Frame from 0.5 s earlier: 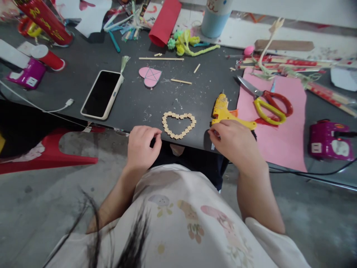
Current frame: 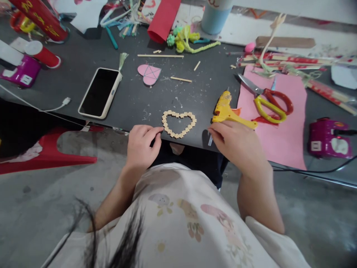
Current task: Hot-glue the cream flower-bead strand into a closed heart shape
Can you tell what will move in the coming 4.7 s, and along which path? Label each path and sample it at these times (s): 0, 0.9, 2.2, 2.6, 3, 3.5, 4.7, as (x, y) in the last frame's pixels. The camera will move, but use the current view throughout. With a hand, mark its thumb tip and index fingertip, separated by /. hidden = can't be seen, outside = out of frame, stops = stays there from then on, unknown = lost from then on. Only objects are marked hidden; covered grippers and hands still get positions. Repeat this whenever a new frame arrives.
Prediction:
left hand: (158, 134)/(163, 130) (166, 144)/(172, 139) (158, 133)/(166, 125) (169, 133)/(172, 128) (186, 133)/(184, 130) (185, 131)/(183, 131) (184, 128)/(182, 131)
right hand: (212, 131)/(211, 133) (187, 149)/(178, 138) (195, 139)/(191, 130) (203, 134)/(202, 131) (202, 132)/(202, 133) (200, 131)/(200, 133) (197, 128)/(194, 130)

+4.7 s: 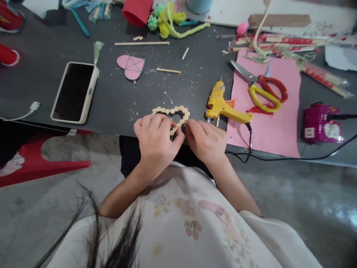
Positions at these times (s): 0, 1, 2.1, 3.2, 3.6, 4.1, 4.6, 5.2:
cream flower-bead heart: (172, 118) (170, 123) (165, 135) (164, 135) (164, 135) (165, 136) (162, 137) (159, 137)
left hand: (177, 127)/(174, 130) (172, 136)/(173, 136) (163, 150)/(162, 149) (163, 148)/(162, 148) (163, 149)/(162, 147) (162, 150)/(161, 150) (159, 151)/(159, 151) (156, 149)/(155, 150)
right hand: (190, 126)/(188, 127) (190, 150)/(192, 155) (170, 147)/(169, 141) (170, 145)/(169, 147) (170, 145)/(168, 147) (174, 146)/(169, 155) (187, 137)/(183, 128) (171, 127)/(165, 127)

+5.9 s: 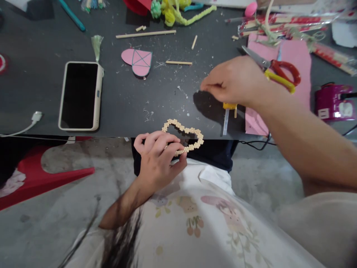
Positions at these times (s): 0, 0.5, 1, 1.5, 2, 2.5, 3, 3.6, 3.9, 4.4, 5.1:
cream flower-bead heart: (183, 136) (184, 135) (187, 136) (189, 136) (190, 136) (193, 140) (193, 138) (190, 136) (189, 135) (189, 134) (188, 129)
left hand: (180, 149)/(181, 151) (186, 148)/(187, 150) (188, 147)/(189, 150) (193, 147)/(192, 147) (194, 146)/(193, 146) (186, 122)/(195, 124) (176, 115)/(183, 116) (182, 118)/(185, 126) (182, 122)/(179, 127) (184, 120)/(178, 124) (179, 115)/(176, 118)
right hand: (209, 82)/(204, 84) (240, 57)/(243, 49) (230, 108)/(239, 110) (198, 150)/(193, 158) (199, 144)/(197, 153) (200, 146)/(196, 153) (202, 145)/(204, 155) (199, 142)/(200, 151) (199, 142)/(201, 151) (199, 141)/(201, 151) (198, 136)/(195, 143)

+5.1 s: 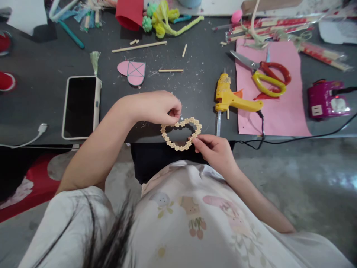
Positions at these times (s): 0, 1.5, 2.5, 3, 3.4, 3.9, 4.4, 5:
cream flower-bead heart: (181, 133) (174, 130) (178, 128) stops
left hand: (173, 120)/(171, 123) (169, 111)/(166, 114) (159, 77)/(157, 80) (154, 88)/(158, 68) (157, 131)/(158, 123) (141, 80)/(143, 78) (147, 68)/(148, 62) (113, 105)/(117, 102)
right hand: (192, 139)/(190, 145) (181, 122)/(181, 126) (198, 105)/(205, 111) (208, 118)/(207, 120) (201, 130)/(208, 135) (175, 143)/(173, 140) (150, 163)/(146, 166) (207, 72)/(205, 79)

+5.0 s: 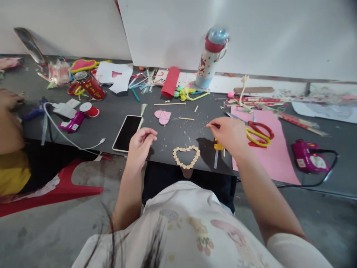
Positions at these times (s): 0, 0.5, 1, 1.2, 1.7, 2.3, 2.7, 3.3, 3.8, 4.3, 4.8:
long wooden stick: (170, 103) (170, 103) (170, 103) (170, 103) (170, 103) (170, 103) (170, 103) (179, 104) (180, 104) (195, 119) (212, 118)
left hand: (154, 135)/(156, 134) (157, 132)/(159, 133) (163, 129)/(165, 131) (165, 128)/(167, 131) (180, 145)/(180, 144) (186, 143)/(183, 143) (178, 103)/(178, 105) (177, 98)/(176, 102) (176, 105)/(178, 106) (200, 112)/(199, 115) (212, 119)/(206, 126)
right hand: (209, 124)/(208, 127) (203, 113)/(209, 117) (202, 113)/(203, 117) (204, 113)/(206, 118) (203, 127)/(205, 129) (218, 133)/(223, 144) (221, 131)/(227, 143) (222, 130)/(228, 142) (224, 131)/(230, 143) (219, 107)/(214, 108) (242, 120)/(238, 119)

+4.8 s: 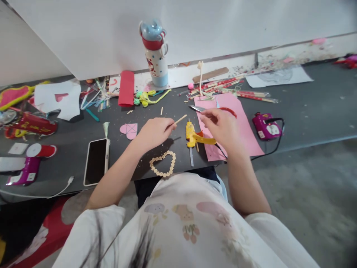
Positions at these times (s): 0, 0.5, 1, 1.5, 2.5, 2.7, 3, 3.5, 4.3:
yellow hot glue gun: (194, 136) (193, 136) (200, 127) (204, 132) stops
long wooden stick: (175, 124) (174, 130) (172, 129) (170, 128) (167, 130) (161, 129) (152, 121) (135, 122) (132, 138)
red and yellow scissors: (215, 112) (215, 112) (215, 112) (215, 112) (216, 114) (219, 114) (222, 113) (184, 135) (155, 151)
left hand: (174, 126)/(172, 133) (173, 133)/(172, 138) (170, 131)/(171, 135) (168, 130)/(169, 135) (164, 134)/(167, 139) (160, 130)/(163, 133) (152, 123)/(156, 128) (136, 121)/(145, 122) (133, 140)/(139, 145)
right hand: (200, 119)/(198, 117) (202, 142)/(200, 135) (205, 134)/(207, 128) (210, 139)/(211, 132) (218, 119)/(222, 113) (222, 117)/(225, 113) (221, 121)/(221, 117) (181, 146)/(182, 139) (154, 160)/(160, 149)

